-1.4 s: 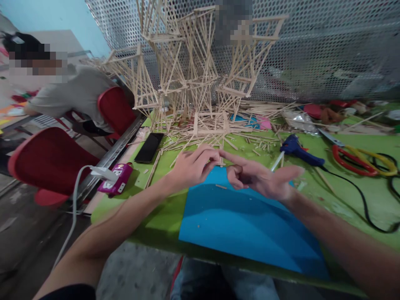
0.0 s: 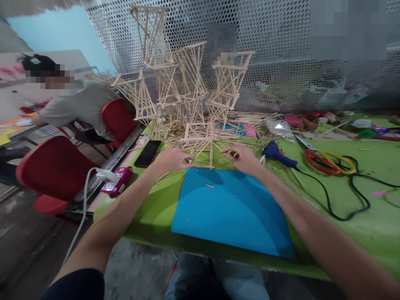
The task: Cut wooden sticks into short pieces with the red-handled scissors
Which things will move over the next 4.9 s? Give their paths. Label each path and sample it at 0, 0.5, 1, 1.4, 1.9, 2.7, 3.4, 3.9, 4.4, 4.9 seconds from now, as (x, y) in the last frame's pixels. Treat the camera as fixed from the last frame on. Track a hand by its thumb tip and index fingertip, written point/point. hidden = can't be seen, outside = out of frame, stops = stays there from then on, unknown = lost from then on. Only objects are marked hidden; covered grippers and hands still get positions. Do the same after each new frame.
small wooden stick frame: (200, 143) (204, 144) (217, 148) (220, 145) (225, 143) (223, 139) stops
thin wooden stick: hidden hidden hidden hidden (177, 156) (183, 152) (202, 164) (214, 164) (216, 163) (217, 166)
left hand: (195, 164)/(191, 161) (192, 155)/(192, 155) (196, 155)/(197, 154) (197, 153)/(200, 153) (173, 138)/(172, 140) (178, 156)/(176, 158) (188, 169)/(189, 170) (208, 169)/(209, 166) (208, 167)/(211, 164) (211, 168)/(214, 168)
right hand: (225, 154)/(221, 154) (225, 153)/(221, 152) (228, 148)/(225, 145) (232, 143)/(231, 147) (237, 138)/(238, 143) (250, 134)/(247, 136) (221, 158)/(221, 159) (221, 165)/(216, 166) (220, 162)/(216, 165) (220, 166)/(218, 170)

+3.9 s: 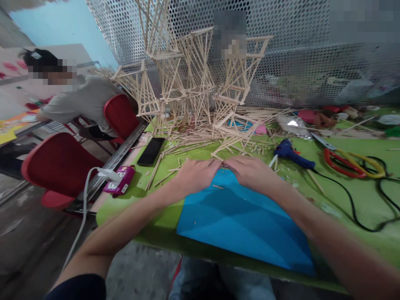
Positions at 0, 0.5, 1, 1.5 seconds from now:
left hand: (215, 170)/(216, 166) (215, 168)/(219, 165) (220, 169)/(222, 169) (221, 173)/(219, 174)
right hand: (230, 166)/(224, 167) (230, 163)/(225, 167) (230, 167)/(227, 171) (230, 171)/(232, 179)

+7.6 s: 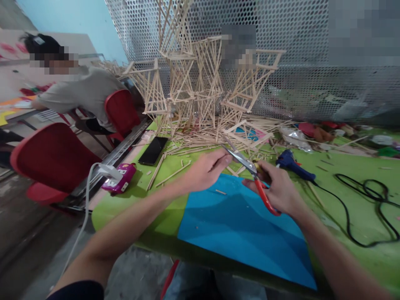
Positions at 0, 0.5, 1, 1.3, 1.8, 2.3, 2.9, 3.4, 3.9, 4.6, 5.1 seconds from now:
red-handled scissors: (256, 176) (254, 180) (261, 173) (291, 161) (271, 168) (259, 175) (257, 177) (258, 179) (253, 179) (262, 170) (259, 172)
thin wooden stick: (222, 158) (220, 164) (203, 187) (241, 177) (239, 176) (242, 188) (233, 187) (228, 171) (227, 170) (224, 163) (226, 168)
left hand: (232, 157)/(225, 170) (228, 165)/(231, 165) (245, 203)/(247, 202) (237, 177)/(238, 177) (236, 177)/(238, 177) (244, 188)/(239, 182) (246, 191)/(249, 183) (249, 180)/(246, 180) (238, 177)/(240, 180) (235, 167)/(235, 169) (242, 176)/(241, 173)
right hand: (240, 181)/(259, 179) (241, 180)/(254, 185) (244, 176)/(262, 187) (264, 167)/(286, 180) (247, 175)/(258, 186) (245, 180)/(253, 200) (243, 188)/(256, 203) (241, 182)/(255, 189) (245, 181)/(262, 190) (241, 173)/(251, 180) (239, 175)/(250, 181)

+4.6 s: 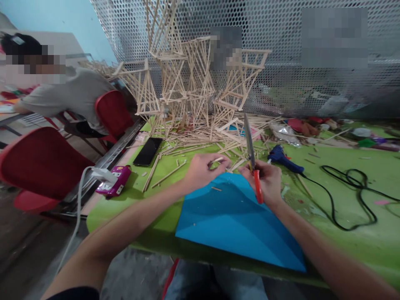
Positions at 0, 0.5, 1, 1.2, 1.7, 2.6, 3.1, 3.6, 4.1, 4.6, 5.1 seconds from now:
red-handled scissors: (253, 165) (251, 168) (245, 172) (246, 173) (245, 173) (243, 174) (255, 168) (244, 173) (238, 176) stops
thin wooden stick: (218, 160) (220, 165) (219, 169) (221, 170) (219, 168) (217, 170) (216, 183) (196, 164) (196, 163) (197, 165) (197, 166)
left hand: (228, 164)/(228, 166) (235, 172)/(234, 169) (232, 174)/(232, 175) (232, 173)/(232, 176) (226, 170)/(231, 172) (226, 175)/(230, 174) (231, 180)/(229, 178) (239, 186)/(247, 187) (238, 188)/(247, 188) (237, 192)/(236, 197) (234, 198)/(240, 205)
right hand: (234, 169)/(244, 175) (232, 172)/(243, 176) (232, 174)/(249, 182) (232, 174)/(249, 182) unknown

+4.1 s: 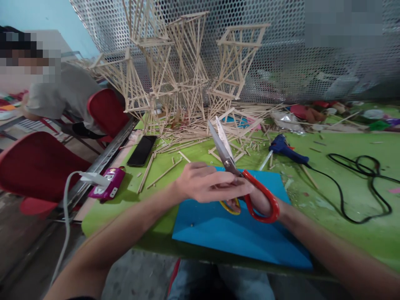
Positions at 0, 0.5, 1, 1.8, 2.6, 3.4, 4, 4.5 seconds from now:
red-handled scissors: (236, 172) (236, 175) (237, 176) (238, 177) (238, 176) (237, 176) (231, 182) (229, 185)
thin wooden stick: (188, 161) (190, 163) (191, 164) (191, 166) (191, 165) (191, 165) (193, 169) (194, 171)
left hand: (235, 186)/(245, 186) (235, 191)/(234, 196) (232, 196)/(239, 204) (229, 195)/(242, 204) (233, 193)/(242, 200) (239, 194)/(238, 195) (241, 202)/(237, 205) (246, 210)/(241, 211)

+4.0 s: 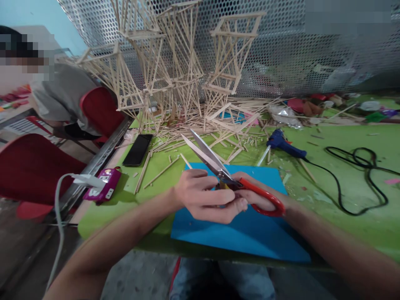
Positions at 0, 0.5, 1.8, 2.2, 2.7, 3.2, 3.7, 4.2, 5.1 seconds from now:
left hand: (238, 199)/(235, 202) (244, 207)/(239, 209) (239, 208)/(246, 207) (242, 211)/(242, 204) (240, 211)/(242, 204) (243, 210)/(240, 209) (238, 210)/(245, 215) (233, 207)/(245, 219) (234, 204)/(250, 218)
right hand: (227, 196)/(227, 191) (230, 204)/(234, 213) (228, 202)/(235, 216) (230, 204)/(234, 211) (229, 205)/(239, 214) unknown

